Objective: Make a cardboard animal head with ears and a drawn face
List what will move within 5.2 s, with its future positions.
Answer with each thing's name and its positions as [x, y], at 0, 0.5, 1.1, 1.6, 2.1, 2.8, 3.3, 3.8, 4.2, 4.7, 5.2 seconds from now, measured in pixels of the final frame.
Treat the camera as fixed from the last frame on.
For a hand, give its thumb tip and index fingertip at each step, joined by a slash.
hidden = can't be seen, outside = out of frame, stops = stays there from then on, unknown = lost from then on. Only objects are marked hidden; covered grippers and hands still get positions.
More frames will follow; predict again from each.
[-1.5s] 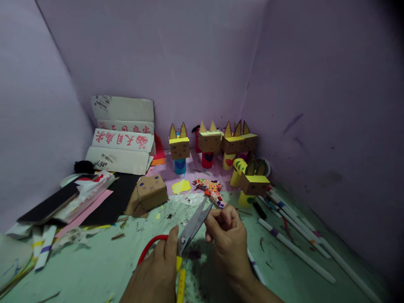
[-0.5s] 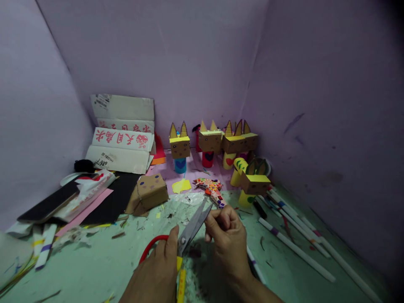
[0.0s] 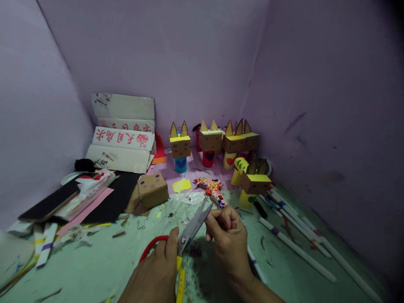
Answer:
red and yellow handled scissors: [177, 237] [169, 233] [165, 235] [171, 242] [174, 244] [176, 246] [159, 246] [142, 246] [129, 246] stops
plain cardboard animal head with blue eyes: [152, 190] [152, 190] [152, 190] [152, 190] [152, 190] [152, 190] [152, 190] [152, 190] [152, 188] [184, 219] [190, 231]
thin cardboard whisker strip: [213, 211] hidden hidden hidden hidden [198, 210] [199, 210] [191, 214] [184, 220] [209, 210] [187, 224]
right hand: [205, 212]/[226, 229] [204, 208]/[224, 225] [202, 209]/[221, 224] [204, 204]/[202, 207] [200, 206]/[199, 211] [195, 211]/[194, 215] [201, 206]/[199, 207] [192, 210]/[192, 215] [187, 220]/[185, 230] [209, 214]/[205, 215] [193, 228]/[185, 222]

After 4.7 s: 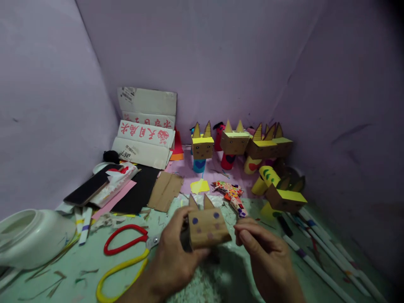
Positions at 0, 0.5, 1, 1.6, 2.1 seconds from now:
plain cardboard animal head with blue eyes: [207, 227] [212, 239] [210, 237] [209, 233] [203, 227]
thin cardboard whisker strip: [235, 224] [210, 233] [213, 233] hidden hidden
left hand: [206, 244]/[194, 211] [210, 255]/[207, 225] [211, 253]/[205, 222] [208, 249]/[200, 218] [200, 241]/[195, 213]
right hand: [237, 229]/[231, 228] [217, 238]/[209, 232] [221, 236]/[211, 234] [242, 216]/[245, 214] [231, 206]/[237, 201]

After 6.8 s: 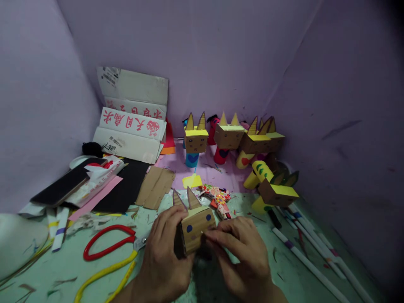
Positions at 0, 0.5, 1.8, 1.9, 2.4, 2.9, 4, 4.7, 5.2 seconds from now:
plain cardboard animal head with blue eyes: [198, 228] [195, 226] [197, 227] [197, 225] [192, 220] [188, 216] [191, 218] [194, 223] [198, 229]
left hand: [187, 240]/[187, 215] [185, 238]/[185, 213] [190, 237]/[185, 210] [190, 236]/[184, 210] [190, 232]/[182, 207] [186, 229]/[177, 204] [187, 230]/[179, 205] [188, 232]/[182, 208] [190, 237]/[189, 214]
right hand: [215, 235]/[207, 234] [211, 242]/[198, 231] [231, 217]/[220, 207] [234, 216]/[223, 206] [256, 226]/[252, 213] [246, 260]/[233, 252] [224, 261]/[210, 247] [239, 237]/[227, 223] [225, 236]/[212, 217]

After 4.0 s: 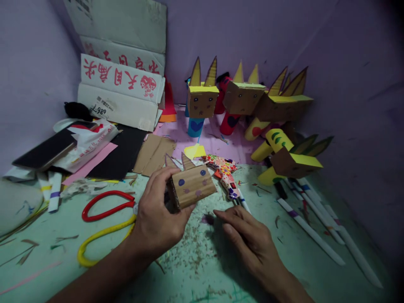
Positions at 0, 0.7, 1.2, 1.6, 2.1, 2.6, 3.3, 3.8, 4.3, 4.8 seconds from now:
plain cardboard animal head with blue eyes: [193, 185] [196, 190] [201, 196] [200, 196] [200, 197] [200, 194] [200, 195] [200, 188] [204, 192] [204, 192]
left hand: [188, 197]/[179, 172] [189, 199]/[183, 175] [192, 204]/[191, 181] [190, 205]/[192, 182] [194, 205]/[194, 184] [190, 203]/[188, 180] [190, 204]/[188, 179] [191, 204]/[183, 165] [127, 155]/[119, 143] [121, 173]/[117, 196]
right hand: [227, 226]/[212, 213] [247, 206]/[233, 192] [230, 204]/[218, 184] [228, 203]/[213, 186] [225, 206]/[211, 185] [228, 204]/[219, 186] [234, 199]/[232, 185] [214, 201]/[228, 169] [248, 191]/[256, 181] [247, 198]/[239, 195]

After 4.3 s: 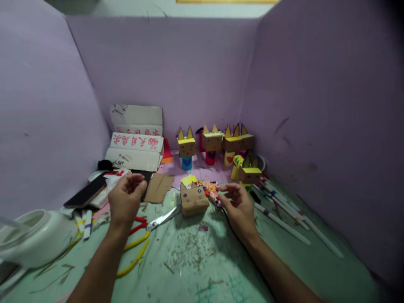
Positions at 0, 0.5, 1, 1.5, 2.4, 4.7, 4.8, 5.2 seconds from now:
red and yellow handled scissors: [153, 225] [153, 225] [153, 225] [153, 225] [153, 225] hidden hidden [206, 231]
thin cardboard sliver: hidden hidden hidden [207, 235] [206, 237] [224, 202] [222, 203] [220, 210]
left hand: [149, 181]/[143, 177] [147, 190]/[145, 202] [162, 193]/[162, 204] [199, 236]/[199, 244] [206, 240]/[204, 251] unknown
right hand: [219, 194]/[225, 188] [224, 202]/[220, 202] [220, 220]/[218, 224] [207, 232]/[213, 237] [205, 238]/[209, 240] [224, 207]/[225, 212] [221, 210]/[222, 213] [218, 215]/[219, 219]

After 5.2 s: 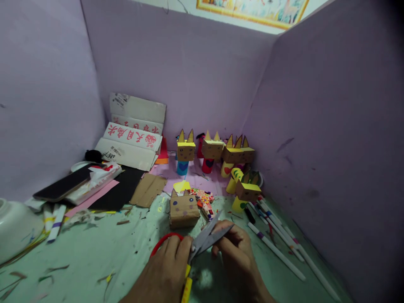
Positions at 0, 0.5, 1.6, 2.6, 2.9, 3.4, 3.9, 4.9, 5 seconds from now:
left hand: [178, 267]/[193, 244] [174, 271]/[193, 242] [171, 268]/[195, 245] [172, 268]/[192, 244] [169, 267]/[192, 243] [171, 258]/[189, 241] [168, 257]/[187, 240] [163, 258]/[185, 239] [165, 260]/[185, 238]
right hand: [211, 234]/[211, 238] [209, 236]/[208, 240] [211, 244]/[215, 247] [213, 243]/[211, 243] [212, 242]/[213, 246] [207, 243]/[213, 245] [207, 241]/[211, 242] [233, 237]/[231, 238] [234, 237]/[231, 237]

